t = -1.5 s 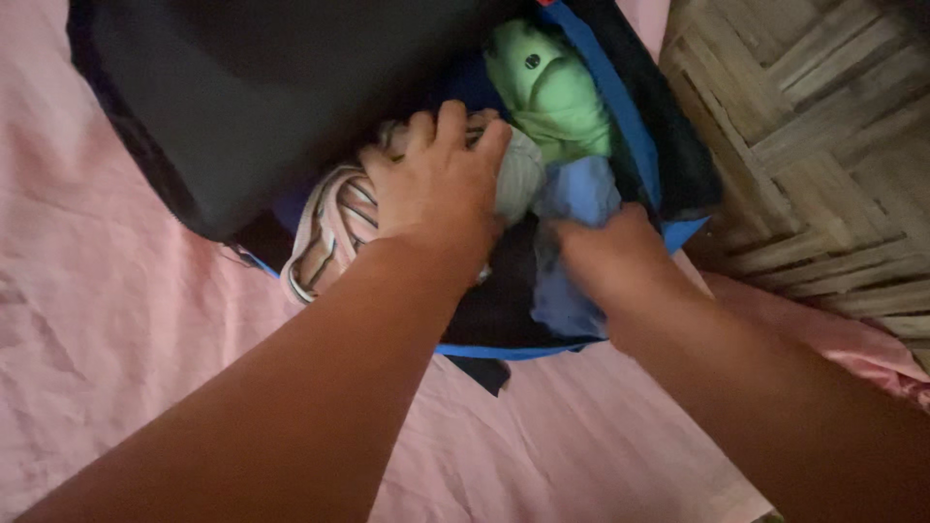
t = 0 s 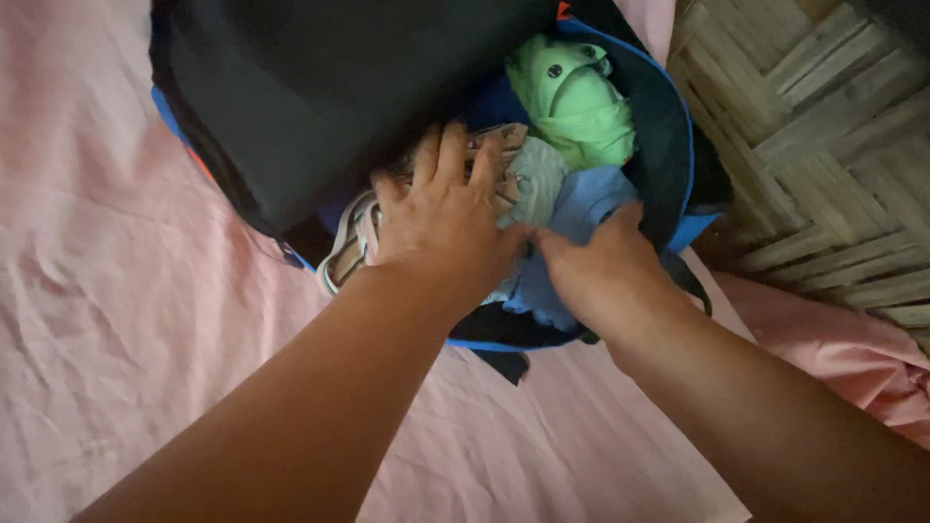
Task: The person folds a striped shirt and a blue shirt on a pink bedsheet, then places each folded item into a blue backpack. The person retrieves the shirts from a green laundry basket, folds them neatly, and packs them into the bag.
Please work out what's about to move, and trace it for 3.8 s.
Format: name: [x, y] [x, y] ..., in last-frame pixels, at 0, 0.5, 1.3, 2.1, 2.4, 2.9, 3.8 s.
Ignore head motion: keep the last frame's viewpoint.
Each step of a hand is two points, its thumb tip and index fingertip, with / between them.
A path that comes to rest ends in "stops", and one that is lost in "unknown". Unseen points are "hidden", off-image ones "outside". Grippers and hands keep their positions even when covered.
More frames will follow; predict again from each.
light blue shirt: [574, 232] [618, 209] outside hidden hidden hidden hidden
beige striped shirt: [400, 203] [432, 190] outside hidden hidden hidden hidden
left hand: [532, 236]/[491, 126] [486, 244]/[478, 149] outside unknown
right hand: [534, 235]/[641, 209] [492, 222]/[555, 114] outside unknown

